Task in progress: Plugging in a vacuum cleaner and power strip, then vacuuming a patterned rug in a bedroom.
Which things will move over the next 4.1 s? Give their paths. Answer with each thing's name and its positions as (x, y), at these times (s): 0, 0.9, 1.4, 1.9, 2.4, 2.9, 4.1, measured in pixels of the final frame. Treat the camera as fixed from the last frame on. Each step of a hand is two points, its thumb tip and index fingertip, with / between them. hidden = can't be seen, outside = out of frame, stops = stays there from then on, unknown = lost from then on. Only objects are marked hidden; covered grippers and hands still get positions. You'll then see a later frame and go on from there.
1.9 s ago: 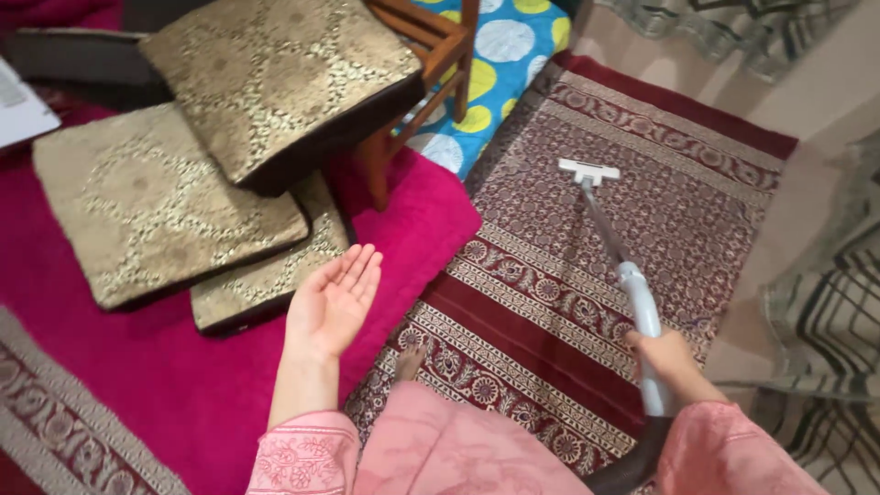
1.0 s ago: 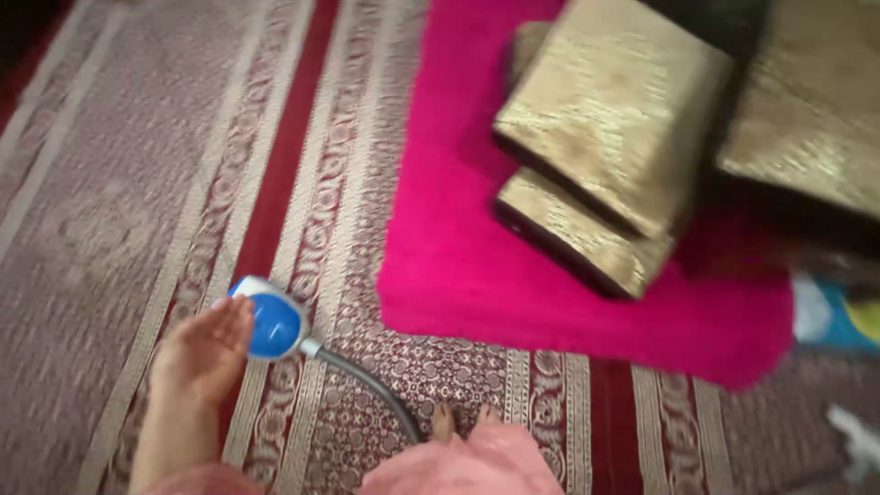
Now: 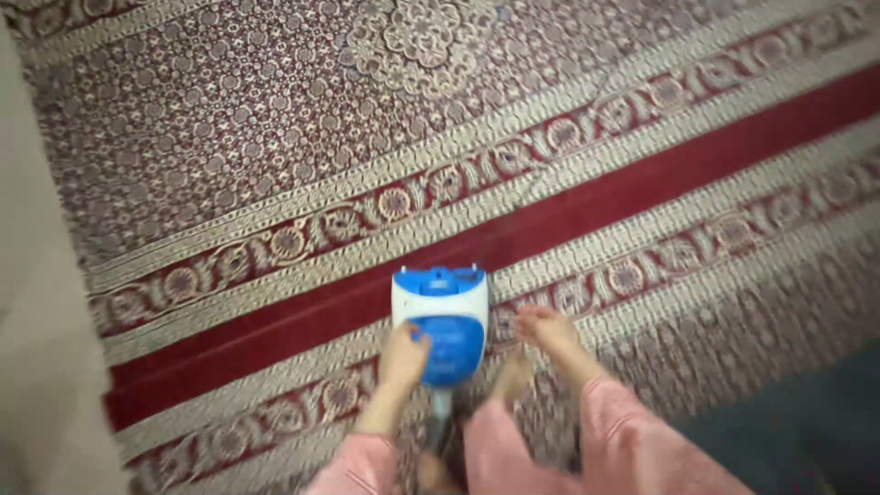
black vacuum power cord: (527, 190) (551, 184) (546, 179) (545, 157) (589, 123) (619, 198) hidden
left hand: (428, 333)/(423, 331) (474, 288)/(417, 270) (474, 288)/(417, 270) (473, 286)/(416, 267) (466, 299)/(413, 274) (487, 270)/(433, 222) outside
right hand: (523, 318)/(518, 313) (537, 158)/(533, 160) (552, 226)/(548, 222) (494, 243)/(490, 252) (612, 175)/(603, 177) outside/(670, 486) outside

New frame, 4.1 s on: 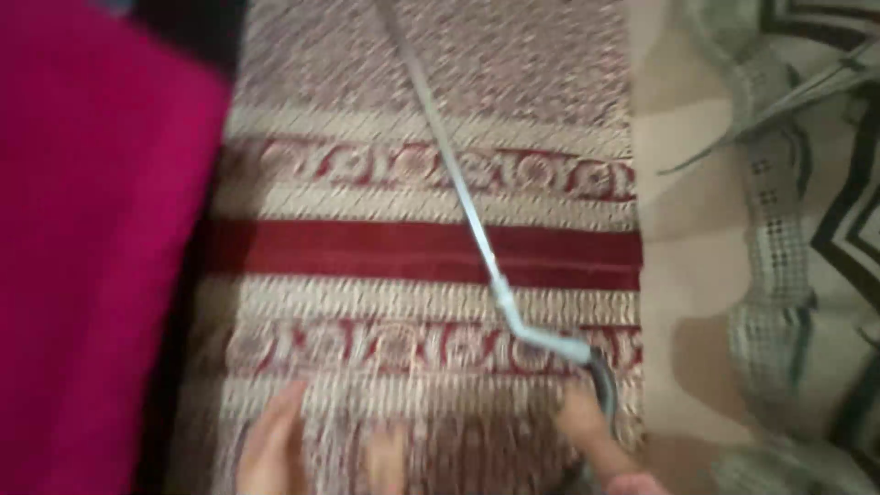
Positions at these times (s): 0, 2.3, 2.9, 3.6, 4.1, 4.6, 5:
vacuum wand with grey handle and white floor nozzle: (461, 193) outside outside outside outside outside outside
left hand: (291, 376)/(296, 365) outside outside outside outside outside outside

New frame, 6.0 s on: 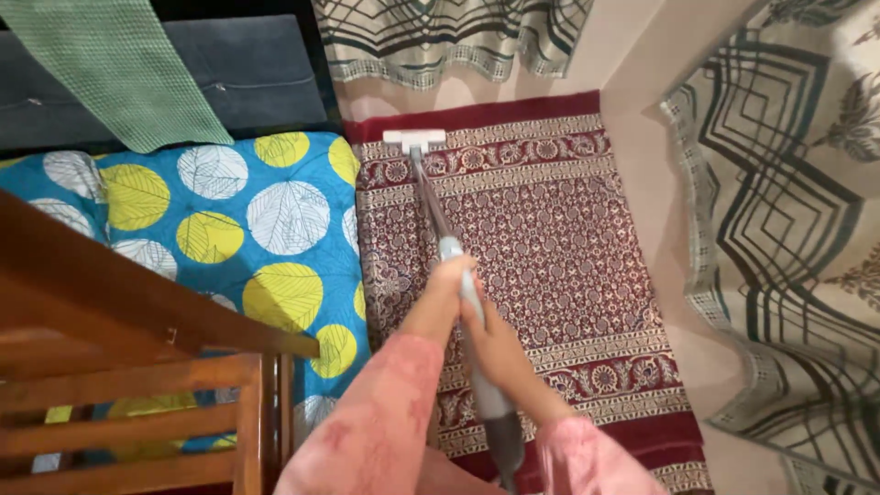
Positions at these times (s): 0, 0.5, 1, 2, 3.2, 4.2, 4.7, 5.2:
vacuum wand with grey handle and white floor nozzle: (443, 228) (439, 204) (455, 236) (484, 250) (493, 240) (544, 289) (505, 186) (513, 182)
left hand: (473, 259)/(469, 264) (467, 232)/(463, 237) (483, 275)/(476, 276) (507, 292)/(505, 296) (513, 277)/(507, 279) (559, 316)/(553, 318) (525, 231)/(521, 234) (535, 224)/(532, 228)
right hand: (466, 304)/(467, 312) (457, 268)/(464, 264) (478, 325)/(483, 315) (511, 339)/(514, 331) (520, 337)/(527, 337) (585, 382)/(583, 381) (534, 251)/(535, 266) (540, 271)/(547, 256)

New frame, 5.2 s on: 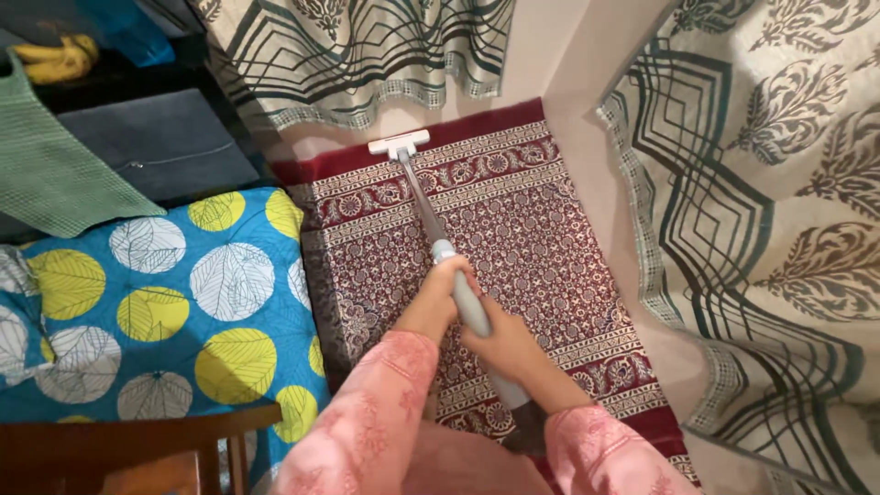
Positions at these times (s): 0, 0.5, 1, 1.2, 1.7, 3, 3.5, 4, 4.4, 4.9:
vacuum wand with grey handle and white floor nozzle: (436, 234) (480, 281) (543, 367) (534, 345) (503, 256) (502, 219) (595, 301) (609, 306) (587, 260) (543, 184)
left hand: (470, 266)/(467, 270) (517, 304)/(513, 306) (571, 374)/(566, 376) (560, 360)/(557, 361) (527, 272)/(526, 275) (508, 210)/(502, 218) (586, 278)/(581, 281) (600, 290)/(595, 293) (585, 248)/(581, 252) (553, 195)/(548, 199)
right hand: (463, 331)/(473, 309) (525, 402)/(535, 387) (604, 481)/(603, 480) (590, 457)/(588, 453) (545, 327)/(545, 328) (526, 270)/(521, 274) (650, 368)/(626, 368) (670, 367)/(642, 373) (636, 302)/(614, 315) (580, 223)/(568, 241)

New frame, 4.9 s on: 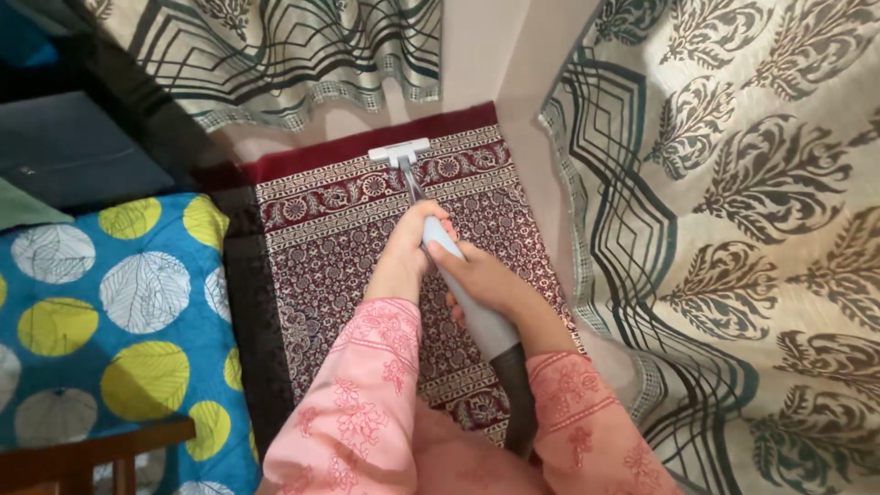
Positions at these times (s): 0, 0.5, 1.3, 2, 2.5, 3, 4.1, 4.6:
vacuum wand with grey handle and white floor nozzle: (419, 202) (400, 159) (408, 185) (476, 277) (511, 311) (484, 229) (482, 161) (549, 251)
left hand: (443, 211)/(440, 214) (430, 174)/(429, 177) (432, 196)/(430, 200) (499, 274)/(497, 278) (531, 308)/(526, 309) (501, 245)/(497, 248) (502, 182)/(497, 183) (572, 258)/(568, 261)
right hand: (432, 247)/(436, 263) (409, 195)/(415, 211) (417, 243)/(424, 250) (501, 351)/(499, 349) (542, 391)/(538, 386) (506, 291)/(502, 295) (505, 219)/(506, 231) (598, 330)/(582, 323)

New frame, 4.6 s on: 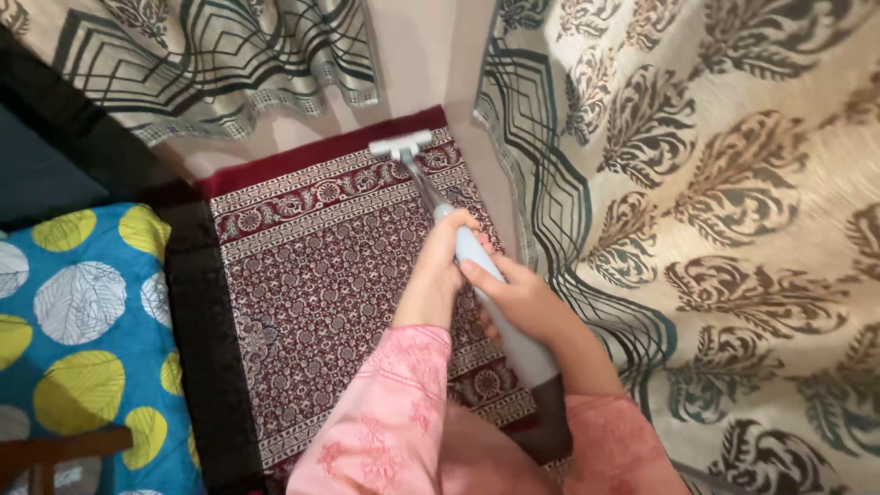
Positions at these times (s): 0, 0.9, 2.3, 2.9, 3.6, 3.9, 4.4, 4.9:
vacuum wand with grey handle and white floor nozzle: (437, 205) (452, 204) (414, 130) (470, 193) (498, 190) (470, 158) (455, 151) (455, 157)
left hand: (473, 217)/(472, 221) (477, 223)/(477, 226) (442, 162)/(444, 170) (501, 218)/(502, 224) (528, 210)/(528, 215) (491, 186)/(493, 192) (483, 178)/(485, 184) (486, 187)/(487, 194)
right hand: (467, 264)/(465, 267) (475, 254)/(475, 257) (423, 187)/(440, 180) (496, 264)/(504, 252) (534, 236)/(533, 238) (492, 203)/(499, 204) (478, 195)/(483, 196) (479, 217)/(486, 211)

